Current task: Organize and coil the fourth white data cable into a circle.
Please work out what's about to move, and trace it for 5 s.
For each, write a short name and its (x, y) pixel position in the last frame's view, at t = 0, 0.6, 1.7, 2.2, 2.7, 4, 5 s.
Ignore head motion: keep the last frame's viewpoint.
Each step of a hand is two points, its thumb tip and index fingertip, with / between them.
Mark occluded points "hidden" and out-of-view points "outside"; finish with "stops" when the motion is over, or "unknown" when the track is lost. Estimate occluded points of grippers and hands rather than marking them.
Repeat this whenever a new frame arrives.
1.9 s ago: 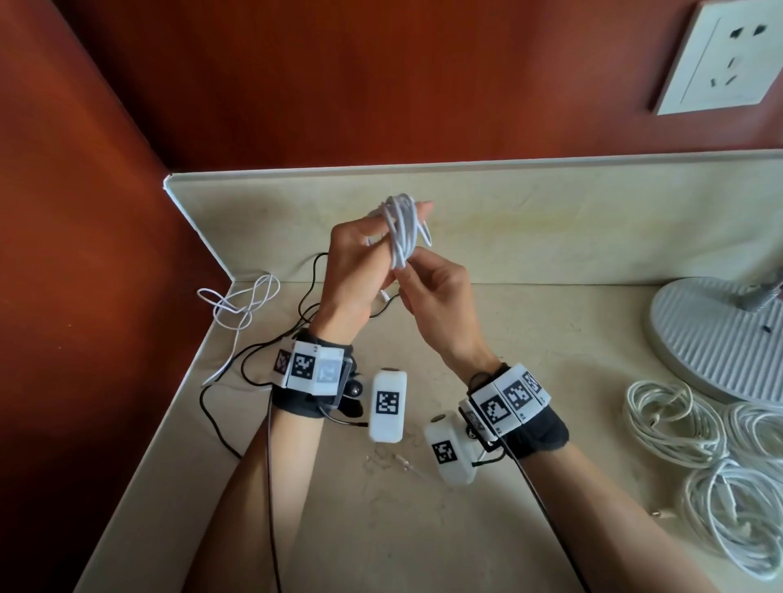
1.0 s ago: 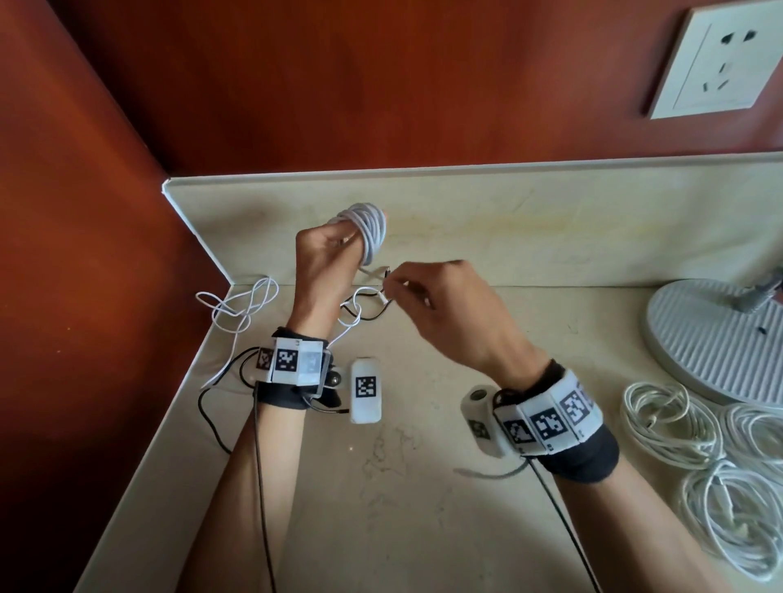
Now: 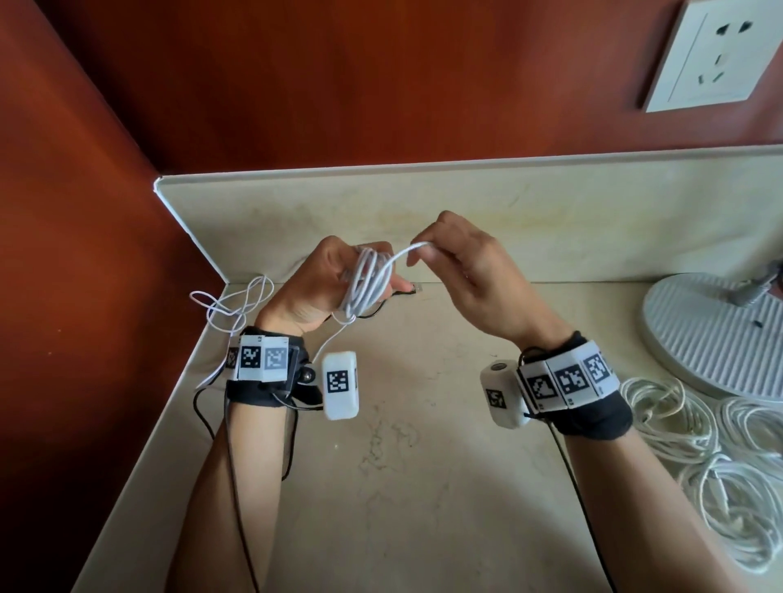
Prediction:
white data cable coil: (366, 281) (368, 249) (433, 276) (433, 247) (360, 223) (399, 241) (374, 231)
left hand: (397, 286)/(396, 298) (391, 234)/(407, 237) (442, 287)/(451, 280) (455, 241)/(461, 240) (370, 216)/(386, 207) (409, 243)/(418, 239) (378, 220)/(389, 228)
right hand: (426, 244)/(417, 256) (437, 236)/(419, 235) (519, 183)/(495, 194) (476, 214)/(451, 253) (385, 287)/(387, 289) (398, 277)/(394, 252) (373, 293)/(380, 273)

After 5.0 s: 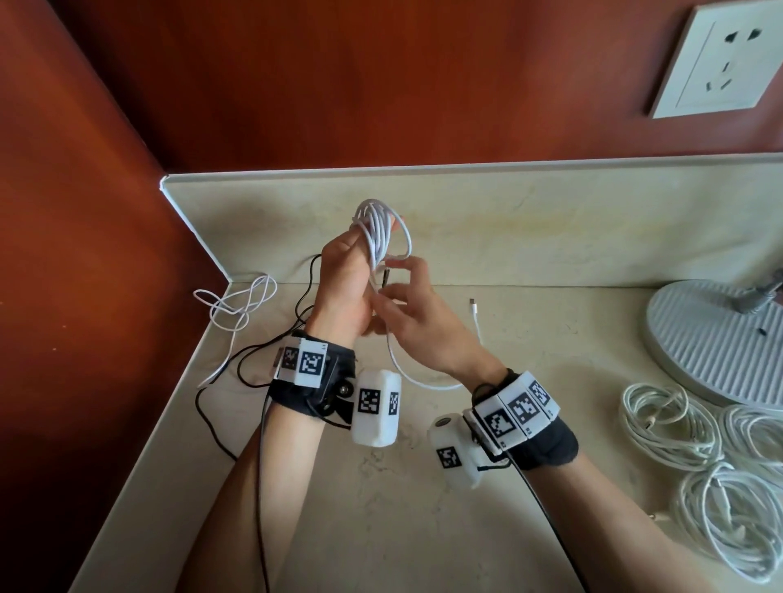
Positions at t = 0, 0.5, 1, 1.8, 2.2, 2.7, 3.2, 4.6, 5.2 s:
white data cable coil: (378, 232) (339, 226) (413, 244) (399, 242) (375, 239) (347, 229) (327, 226) (402, 238) (383, 234)
left hand: (383, 222)/(393, 230) (344, 219)/(351, 213) (408, 242)/(419, 249) (399, 241)/(411, 248) (382, 236)/(399, 239) (341, 231)/(367, 219) (323, 214)/(347, 209) (397, 244)/(410, 249) (383, 236)/(381, 247)
right hand: (376, 294)/(383, 274) (380, 318)/(387, 329) (433, 247)/(420, 257) (421, 246)/(416, 241) (392, 271)/(398, 249) (379, 294)/(371, 317) (391, 299)/(391, 327) (410, 277)/(407, 292) (389, 278)/(400, 305)

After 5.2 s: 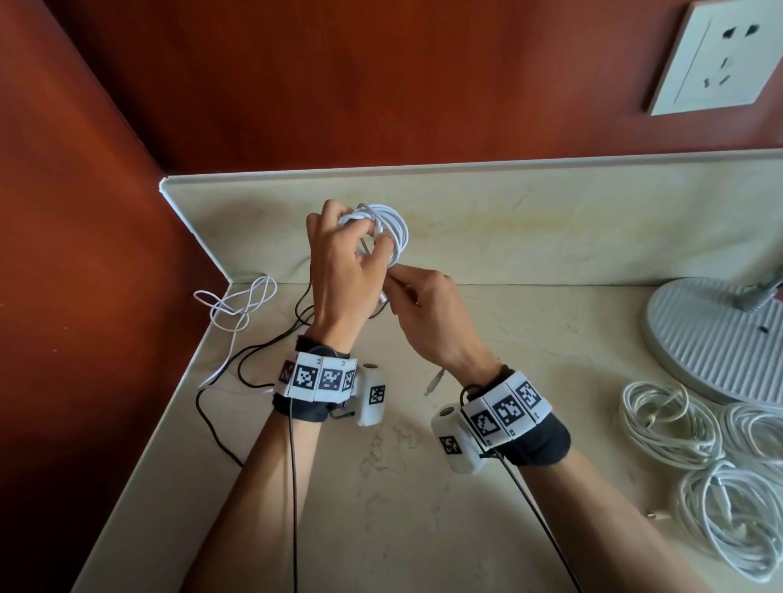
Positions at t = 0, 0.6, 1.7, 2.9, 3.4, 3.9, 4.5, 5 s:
white data cable coil: (380, 234) (368, 232) (400, 241) (439, 274) (412, 257) (422, 256) (425, 236) (441, 244)
left hand: (381, 236)/(379, 247) (362, 235)/(352, 256) (412, 229)/(418, 258) (439, 289)/(420, 290) (425, 266)/(406, 270) (424, 268)/(411, 271) (451, 239)/(421, 224) (456, 246)/(440, 233)
right hand: (388, 278)/(398, 304) (372, 303)/(370, 321) (434, 218)/(420, 245) (450, 229)/(438, 212) (430, 216)/(412, 248) (409, 231)/(413, 232) (456, 206)/(440, 220) (449, 210)/(442, 217)

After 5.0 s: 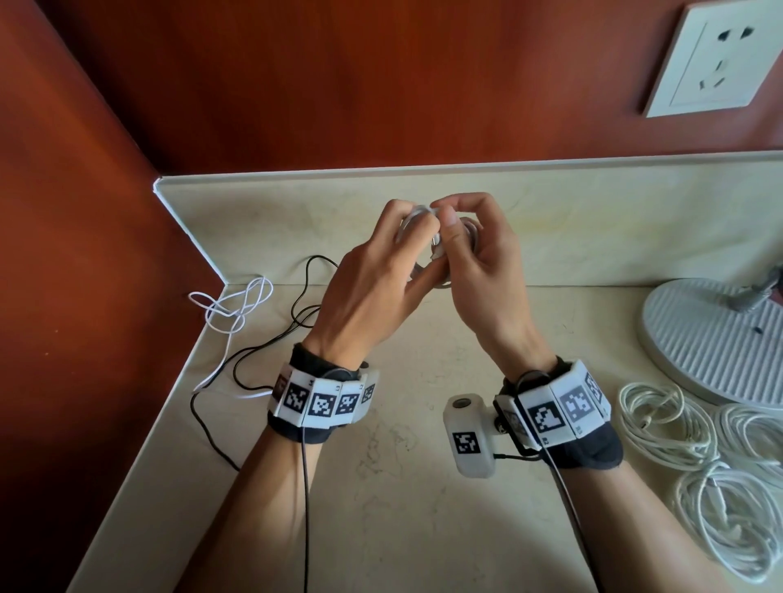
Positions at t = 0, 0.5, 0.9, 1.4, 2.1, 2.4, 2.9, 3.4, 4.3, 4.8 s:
white data cable coil: (438, 246) (432, 250) (420, 266) (416, 276) (415, 270) (437, 254) (438, 256) (429, 259) (443, 254) (440, 260)
left hand: (452, 248)/(437, 235) (433, 231)/(421, 236) (361, 208)/(378, 229) (340, 188)/(347, 233) (425, 253)/(430, 259) (412, 246)/(427, 239) (426, 253)/(423, 232) (424, 251)/(428, 238) (436, 237)/(432, 196) (429, 237)/(410, 244)
right hand: (446, 211)/(438, 218) (443, 216)/(434, 229) (436, 231)/(429, 243) (426, 240)/(420, 252) (427, 232)/(398, 220) (454, 216)/(434, 228) (453, 220)/(431, 228) (435, 233)/(419, 227) (455, 218)/(449, 226) (446, 222)/(445, 230)

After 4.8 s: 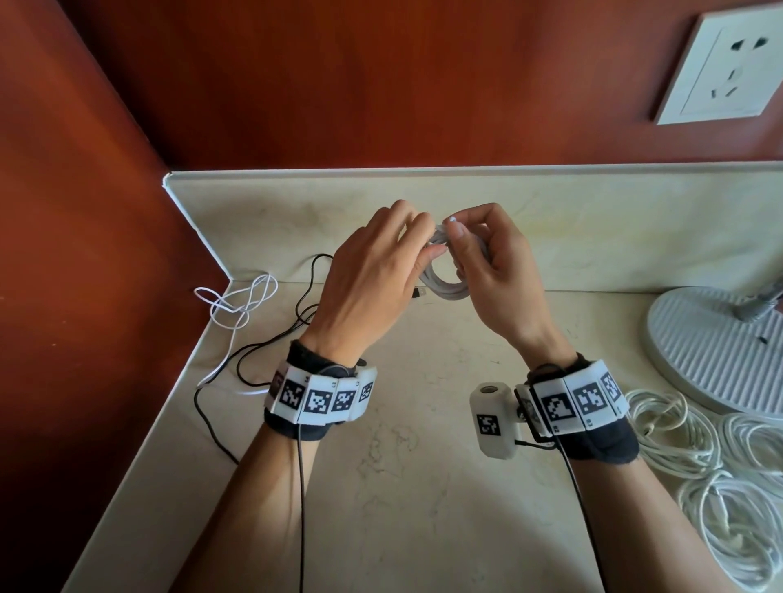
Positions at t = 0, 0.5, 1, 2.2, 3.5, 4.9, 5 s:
white data cable coil: (448, 262) (444, 267) (440, 255) (547, 401) (607, 473) (610, 481) (610, 483)
left hand: (437, 238)/(418, 244) (411, 222)/(419, 257) (389, 213)/(418, 247) (514, 344)/(517, 381) (604, 402)/(584, 435) (601, 456)/(612, 451) (600, 459)/(612, 456)
right hand: (455, 224)/(453, 232) (452, 232)/(437, 236) (445, 233)/(437, 225) (553, 392)/(541, 378) (640, 488)/(613, 444) (599, 481)/(617, 475) (595, 480)/(618, 476)

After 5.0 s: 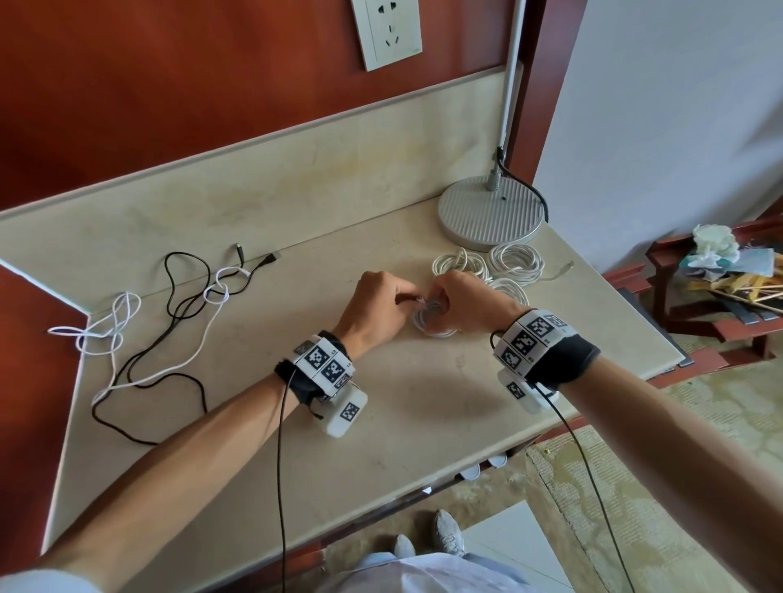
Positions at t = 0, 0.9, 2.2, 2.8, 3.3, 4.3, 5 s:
left hand: (420, 304)/(426, 298) (422, 290)/(427, 289) (421, 297)/(439, 293) (427, 318)/(440, 308) (438, 319)/(429, 303) (423, 307)/(421, 301) (422, 308)/(432, 290)
right hand: (428, 322)/(438, 311) (429, 322)/(434, 301) (441, 318)/(446, 308) (434, 316)/(450, 299) (458, 297)/(448, 288) (434, 293)/(437, 297) (432, 288)/(441, 293)

